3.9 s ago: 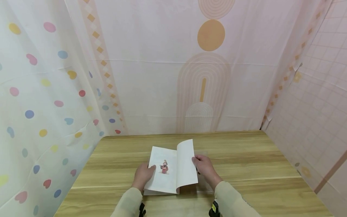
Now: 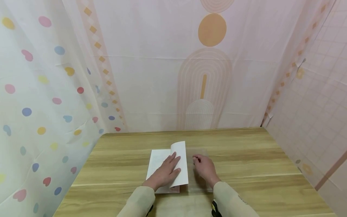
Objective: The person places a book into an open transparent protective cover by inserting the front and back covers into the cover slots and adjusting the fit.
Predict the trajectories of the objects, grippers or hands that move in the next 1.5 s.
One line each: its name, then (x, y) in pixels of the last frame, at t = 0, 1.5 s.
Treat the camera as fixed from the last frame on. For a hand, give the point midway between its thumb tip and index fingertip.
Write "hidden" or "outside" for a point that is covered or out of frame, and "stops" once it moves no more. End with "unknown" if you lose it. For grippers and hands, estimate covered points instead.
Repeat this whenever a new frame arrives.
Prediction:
right hand: (184, 157) (183, 164)

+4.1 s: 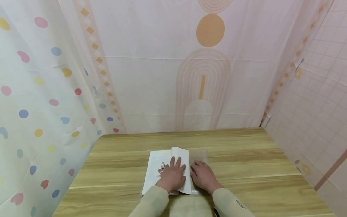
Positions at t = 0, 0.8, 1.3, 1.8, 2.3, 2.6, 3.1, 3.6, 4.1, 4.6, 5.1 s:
transparent book cover: (197, 171) (199, 169) (199, 169) (199, 167) (200, 165) (200, 164) (200, 163) stops
left hand: (177, 170) (177, 168) (172, 166) stops

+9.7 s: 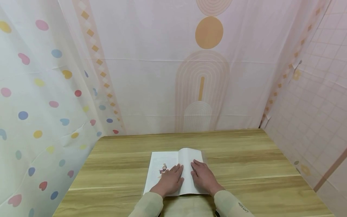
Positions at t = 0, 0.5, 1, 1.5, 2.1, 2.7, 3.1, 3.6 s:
transparent book cover: (205, 161) (205, 161) (205, 162) (205, 164) (204, 168) stops
right hand: (184, 166) (184, 168) (182, 170) (184, 168) (195, 163) (200, 160) stops

